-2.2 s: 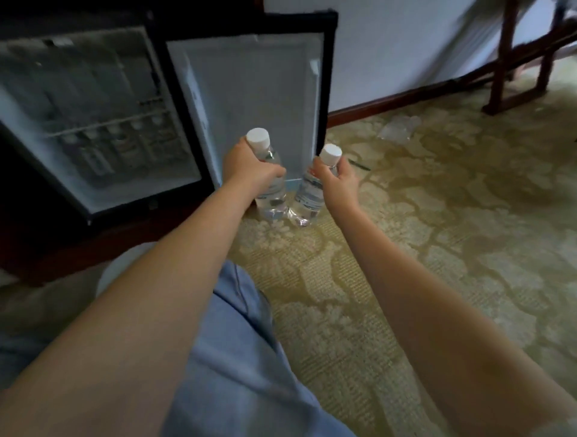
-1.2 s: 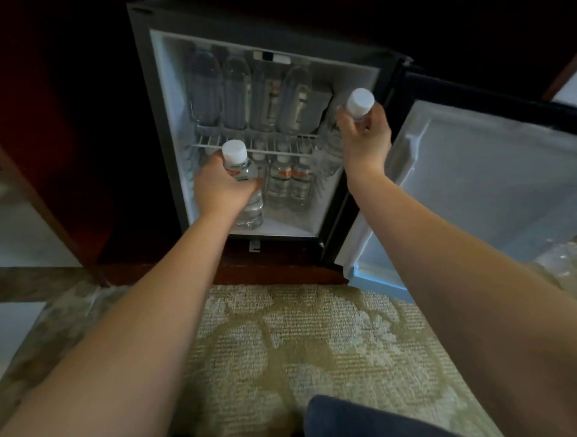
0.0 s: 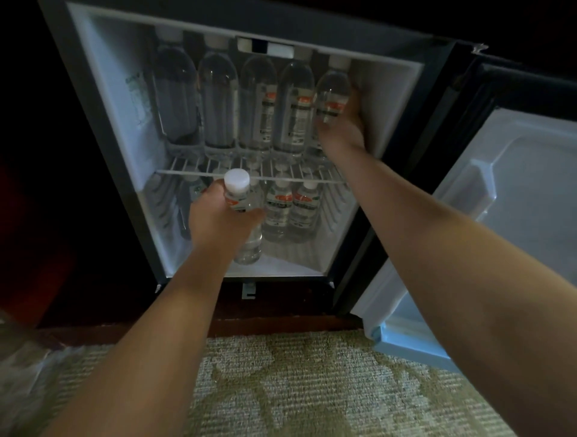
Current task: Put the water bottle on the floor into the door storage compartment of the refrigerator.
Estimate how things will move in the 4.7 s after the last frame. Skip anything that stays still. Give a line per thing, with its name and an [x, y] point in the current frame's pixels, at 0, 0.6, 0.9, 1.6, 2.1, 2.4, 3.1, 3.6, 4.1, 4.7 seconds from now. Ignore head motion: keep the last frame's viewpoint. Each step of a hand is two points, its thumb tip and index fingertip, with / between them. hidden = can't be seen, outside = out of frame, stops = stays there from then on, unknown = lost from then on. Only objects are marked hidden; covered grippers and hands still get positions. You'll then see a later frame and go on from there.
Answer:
clear water bottle with white cap: [243, 218] [240, 221] [242, 220] [343, 353] [470, 358] [477, 320] [427, 312] [430, 318] stops
left hand: [264, 206]/[240, 191] [265, 207]/[236, 192] [265, 211]/[235, 186] [386, 345]/[313, 234] [484, 411]/[418, 260] [453, 298]/[408, 236] [443, 261]/[468, 270] [472, 317]/[462, 312] outside unknown
right hand: [309, 114]/[348, 85] [320, 153]/[339, 137] [309, 166]/[334, 135] [352, 308]/[353, 286] [504, 299]/[497, 285] [498, 277]/[499, 270] [442, 277]/[441, 269] [484, 299]/[483, 281] outside unknown

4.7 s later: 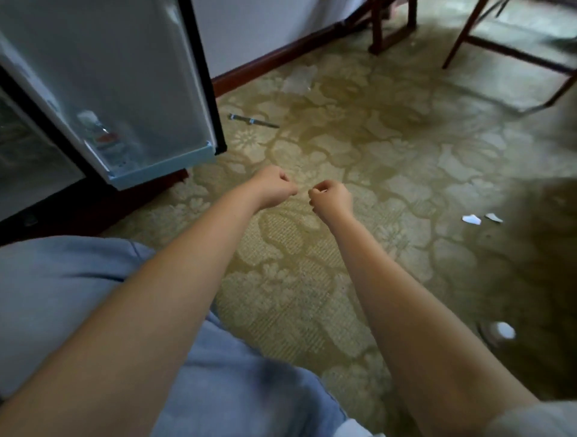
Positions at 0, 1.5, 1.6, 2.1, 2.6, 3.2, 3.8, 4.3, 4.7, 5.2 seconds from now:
clear water bottle with white cap: hidden [429, 357] [412, 339] [381, 287] [392, 289] [396, 277] [355, 240] [208, 148] [66, 115] [13, 129]
clear water bottle with white cap: [493, 332] [493, 332] [493, 332] [493, 332] [493, 332] [485, 337] [405, 261] [273, 162] [138, 117] [113, 118]
left hand: [298, 187]/[296, 187] [420, 316]/[412, 297] [406, 313]/[398, 290] [402, 315]/[387, 274] [415, 315]/[400, 278] [417, 304]/[402, 266] [386, 256]/[362, 226] [243, 148]/[210, 134] [97, 107]/[65, 100] [40, 121]/[10, 118]
right hand: [312, 190]/[307, 193] [443, 337]/[452, 336] [428, 317]/[435, 313] [415, 248]/[409, 245] [462, 336]/[474, 348] [461, 322]/[487, 334] [389, 246]/[407, 256] [258, 149]/[283, 151] [122, 113]/[156, 108] [102, 120]/[125, 105]

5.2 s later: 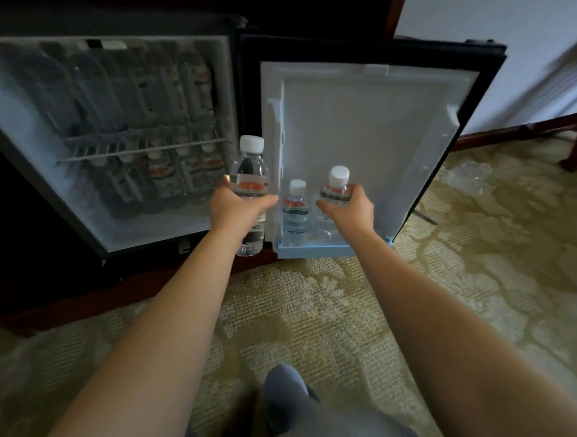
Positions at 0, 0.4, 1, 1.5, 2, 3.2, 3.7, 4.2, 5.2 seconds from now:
clear water bottle with white cap: [250, 196] [253, 211] [262, 216] [302, 225] [342, 236] [349, 214] stops
clear water bottle with white cap: [332, 204] [322, 213] stops
left hand: [277, 195]/[252, 184] [280, 212]/[261, 201] [287, 217]/[266, 206] [324, 231]/[301, 211] [360, 247]/[344, 228] [315, 211]/[305, 194] [320, 207]/[305, 178] [344, 219]/[329, 216] outside
right hand: [318, 200]/[341, 188] [310, 215]/[327, 203] [329, 193]/[340, 194] [306, 186]/[312, 197] [342, 199]/[351, 202] [343, 194]/[358, 188] [340, 192]/[360, 192] [378, 201]/[374, 208] outside

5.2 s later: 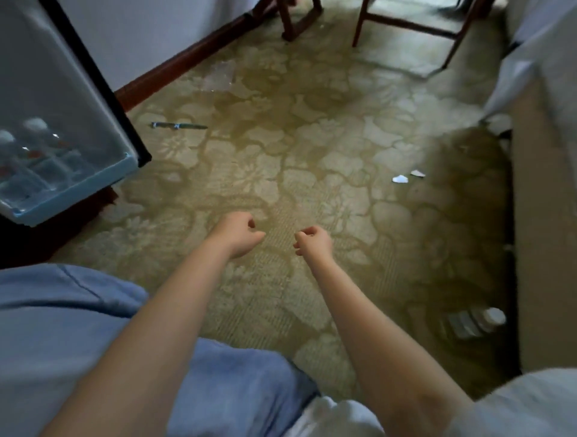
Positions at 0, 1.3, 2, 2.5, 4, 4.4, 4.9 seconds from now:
clear water bottle with white cap: [472, 323] [466, 310] [282, 212] [79, 155] [57, 128] [38, 120] [11, 103]
black mini fridge door with white lining: [54, 108] [54, 108] [54, 108] [54, 108] [54, 108] [54, 108] [20, 115]
left hand: [264, 231]/[253, 223] [380, 259]/[370, 241] [266, 229]/[249, 197] [140, 184]/[135, 169] [31, 145]/[12, 145] [9, 130]/outside outside
right hand: [297, 234]/[295, 237] [450, 296]/[466, 292] [283, 181]/[291, 179] [87, 113]/[93, 103] [58, 121]/[68, 114] [50, 104]/[50, 90] outside

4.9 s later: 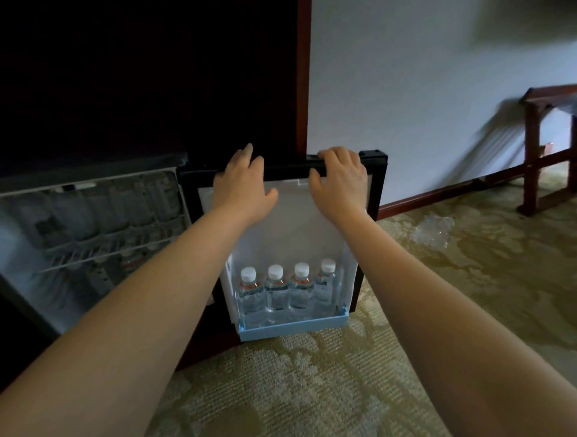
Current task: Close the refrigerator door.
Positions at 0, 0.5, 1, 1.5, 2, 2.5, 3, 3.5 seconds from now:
black mini fridge door with white lining: [288, 241] [288, 245] [290, 283] [243, 343] [143, 356] [110, 311] [127, 266] [127, 264]
left hand: [274, 184]/[258, 152] [274, 195]/[256, 161] [240, 228]/[221, 196] [100, 307]/[107, 296] outside outside outside outside
right hand: [315, 167]/[321, 152] [290, 159]/[311, 158] [276, 188]/[306, 183] [153, 257]/[209, 231] outside/[58, 312] outside outside outside

